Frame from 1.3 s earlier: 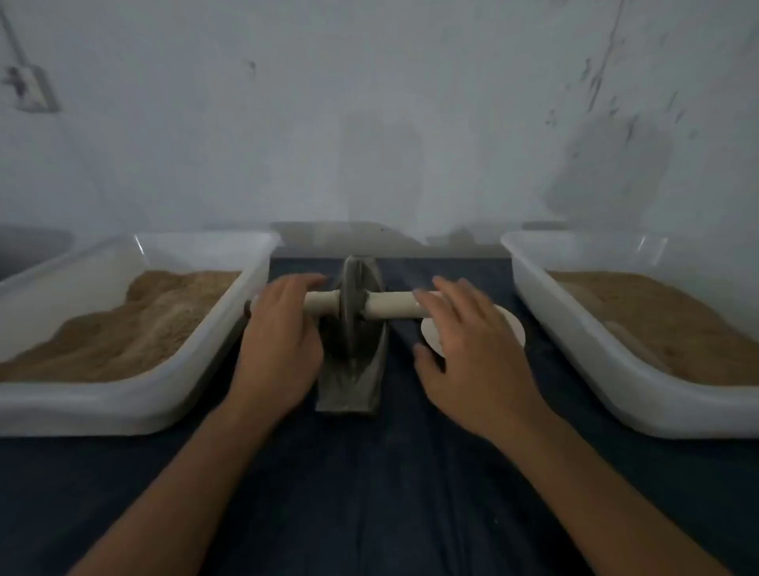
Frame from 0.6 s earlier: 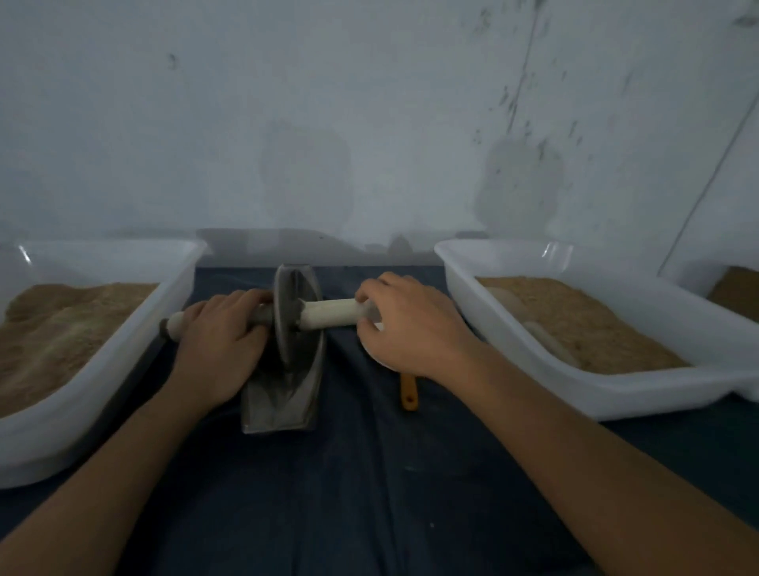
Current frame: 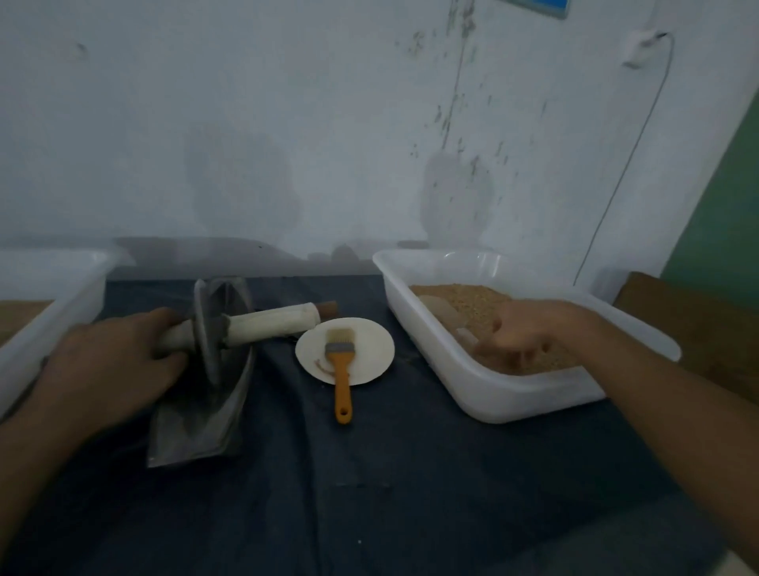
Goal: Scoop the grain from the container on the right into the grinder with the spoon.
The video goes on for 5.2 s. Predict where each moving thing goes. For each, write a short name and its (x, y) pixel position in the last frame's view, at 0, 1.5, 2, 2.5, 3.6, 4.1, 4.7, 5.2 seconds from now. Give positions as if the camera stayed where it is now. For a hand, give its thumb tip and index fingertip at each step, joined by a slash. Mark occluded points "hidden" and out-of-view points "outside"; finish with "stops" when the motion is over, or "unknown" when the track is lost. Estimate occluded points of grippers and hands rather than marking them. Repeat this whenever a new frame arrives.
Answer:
metal grinding wheel with white handles: (209, 333) (203, 333) (200, 332) (198, 332) (210, 330) (214, 330) (214, 312) (183, 290)
clear plastic scoop: (451, 321) (497, 338) (469, 328) (471, 312) (439, 291) (427, 286) (399, 272) (290, 315)
left hand: (182, 356)/(181, 335) (153, 357)/(162, 332) unknown
right hand: (468, 348)/(503, 355) (523, 309)/(546, 316) (504, 321)/(509, 328) (520, 311)/(523, 318) (490, 298)/(490, 308) (480, 288)/(481, 301) (457, 276)/(458, 286) (371, 304)/(365, 311)

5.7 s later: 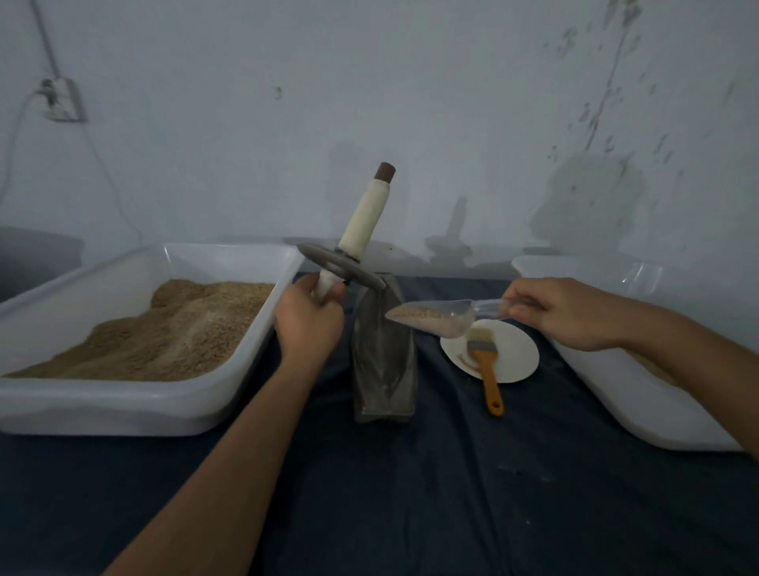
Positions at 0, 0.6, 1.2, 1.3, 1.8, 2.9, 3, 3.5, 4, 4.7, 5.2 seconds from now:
metal grinding wheel with white handles: (342, 265) (346, 268) (346, 271) (346, 272) (344, 272) (363, 294) (364, 294) (366, 294) (366, 295) (352, 284) (354, 285)
clear plastic scoop: (441, 317) (421, 320) (413, 310) (413, 309) (423, 312) (610, 316) (600, 311) (594, 298) (597, 284) (458, 314) (422, 316)
left hand: (337, 285)/(336, 292) (340, 287)/(340, 297) (340, 289)/(340, 300) (340, 289)/(340, 298) (340, 291)/(341, 294) (354, 311)/(352, 302) (354, 313)/(352, 300) (356, 313)/(354, 302) (356, 312)/(356, 302) (346, 299)/(346, 310) (346, 300)/(349, 303)
right hand: (506, 307)/(503, 312) (478, 288)/(477, 295) (472, 280)/(456, 277) (480, 275)/(461, 276) (472, 286)/(475, 287) (648, 306)/(655, 309) (628, 307)/(637, 309) (647, 290)/(644, 296) (664, 290)/(654, 295) (528, 295)/(515, 294) (477, 282)/(467, 283)

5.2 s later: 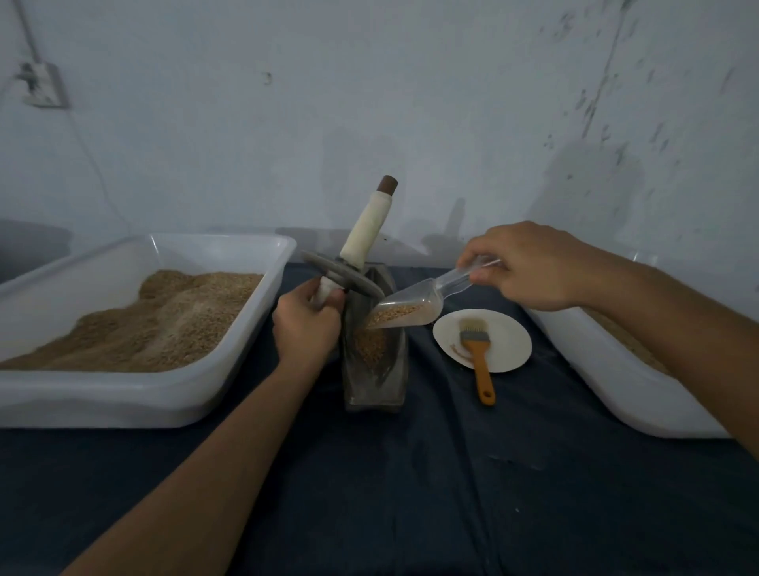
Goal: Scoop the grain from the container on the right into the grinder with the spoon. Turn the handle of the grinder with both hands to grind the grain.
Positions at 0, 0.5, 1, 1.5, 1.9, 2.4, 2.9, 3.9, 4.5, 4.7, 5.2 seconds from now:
metal grinding wheel with white handles: (345, 274) (344, 273) (342, 271) (344, 273) (358, 281) (371, 286) (360, 282) (401, 302) (394, 311) (406, 282) (397, 314)
clear plastic scoop: (413, 304) (416, 306) (420, 309) (509, 258) (618, 295) (604, 324) (597, 317) (584, 303) stops
left hand: (337, 289)/(340, 293) (337, 289)/(340, 293) (337, 285)/(343, 288) (339, 287)/(345, 287) (349, 294)/(344, 279) (354, 300)/(355, 288) (343, 292)/(343, 267) (386, 301)/(386, 289) (351, 327)/(355, 312) (362, 277)/(364, 268) (350, 323)/(353, 313)
right hand: (469, 270)/(459, 271) (470, 274)/(459, 270) (481, 289)/(471, 284) (578, 255)/(569, 253) (679, 293)/(679, 293) (615, 338)/(631, 338) (441, 290)/(408, 251) (436, 313)/(430, 300) (453, 316)/(449, 308) (443, 304)/(445, 294) (456, 326)/(456, 318)

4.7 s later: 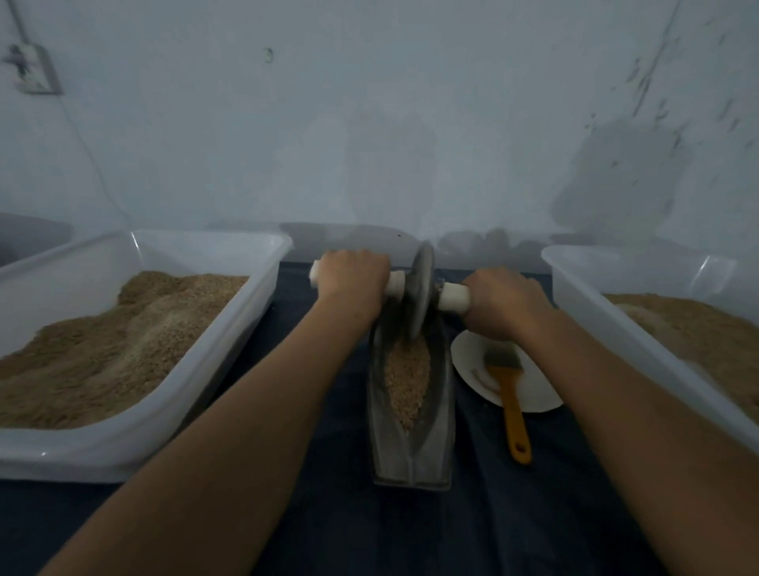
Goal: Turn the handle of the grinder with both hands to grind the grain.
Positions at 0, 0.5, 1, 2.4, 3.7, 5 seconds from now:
metal grinding wheel with white handles: (420, 291) (407, 333) (415, 339) (409, 329) (416, 304) (411, 304)
left hand: (365, 285)/(370, 273) (349, 342)/(354, 329) (345, 344)/(356, 324) (352, 337)/(353, 323) (357, 295)/(362, 290) (366, 305)/(366, 294)
right hand: (463, 317)/(466, 305) (480, 349)/(480, 340) (477, 360)/(482, 348) (465, 337)/(468, 330) (453, 325)/(460, 315) (459, 326)/(467, 314)

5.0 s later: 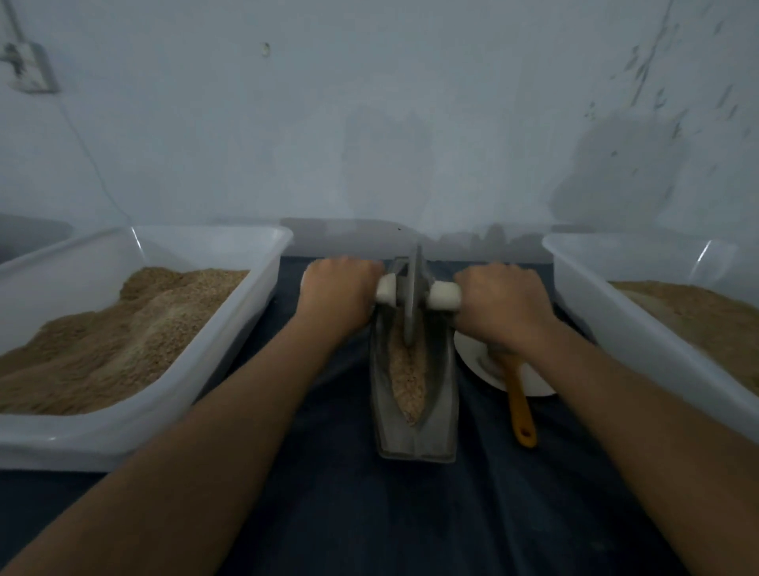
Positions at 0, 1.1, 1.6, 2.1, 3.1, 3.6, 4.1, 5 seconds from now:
metal grinding wheel with white handles: (413, 293) (416, 290) (409, 303) (402, 316) (422, 340) (409, 293) (408, 306) (414, 282)
left hand: (368, 295)/(368, 284) (359, 292)/(371, 271) (350, 321)/(363, 292) (346, 333)/(352, 311) (332, 343)/(353, 327) (359, 316)/(362, 293) (358, 275)/(347, 286) (376, 262)/(364, 276)
right hand: (461, 314)/(470, 302) (457, 313)/(463, 296) (472, 321)/(474, 307) (477, 328)/(471, 315) (504, 395)/(489, 350) (460, 308)/(459, 289) (435, 275)/(463, 314) (453, 254)/(459, 276)

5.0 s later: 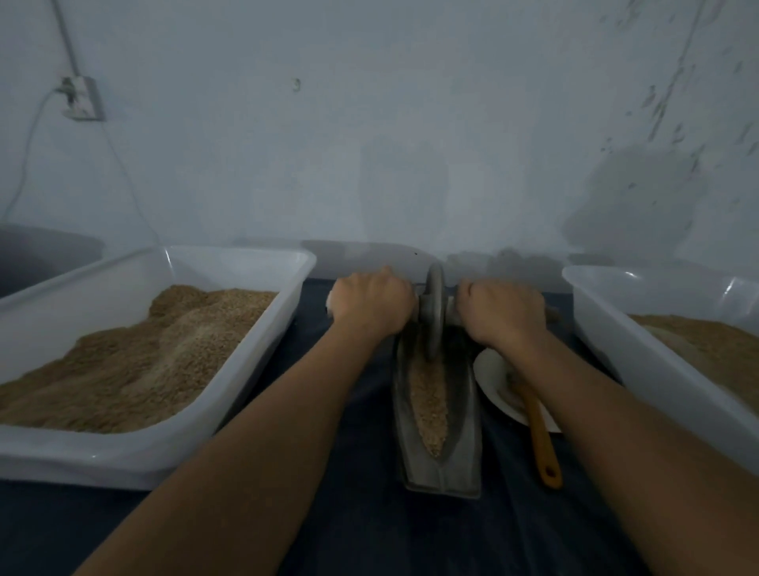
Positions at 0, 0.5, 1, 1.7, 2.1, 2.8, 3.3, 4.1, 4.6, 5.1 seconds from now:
metal grinding wheel with white handles: (434, 310) (432, 362) (433, 326) (424, 308) (442, 361) (437, 359) (434, 311) (440, 305) (431, 350) (422, 323)
left hand: (397, 288)/(385, 301) (392, 341)/(378, 321) (396, 303)/(376, 311) (394, 287)/(382, 302) (406, 337)/(405, 305) (398, 347)/(404, 308) (397, 288)/(390, 302) (403, 282)/(391, 292) (396, 333)/(376, 351) (389, 313)/(376, 324)
right hand: (474, 283)/(479, 306) (475, 339)/(471, 351) (469, 299)/(477, 321) (465, 284)/(468, 306) (483, 344)/(477, 363) (482, 332)/(493, 367) (474, 292)/(477, 308) (474, 288)/(480, 315) (470, 327)/(465, 335) (462, 294)/(476, 325)

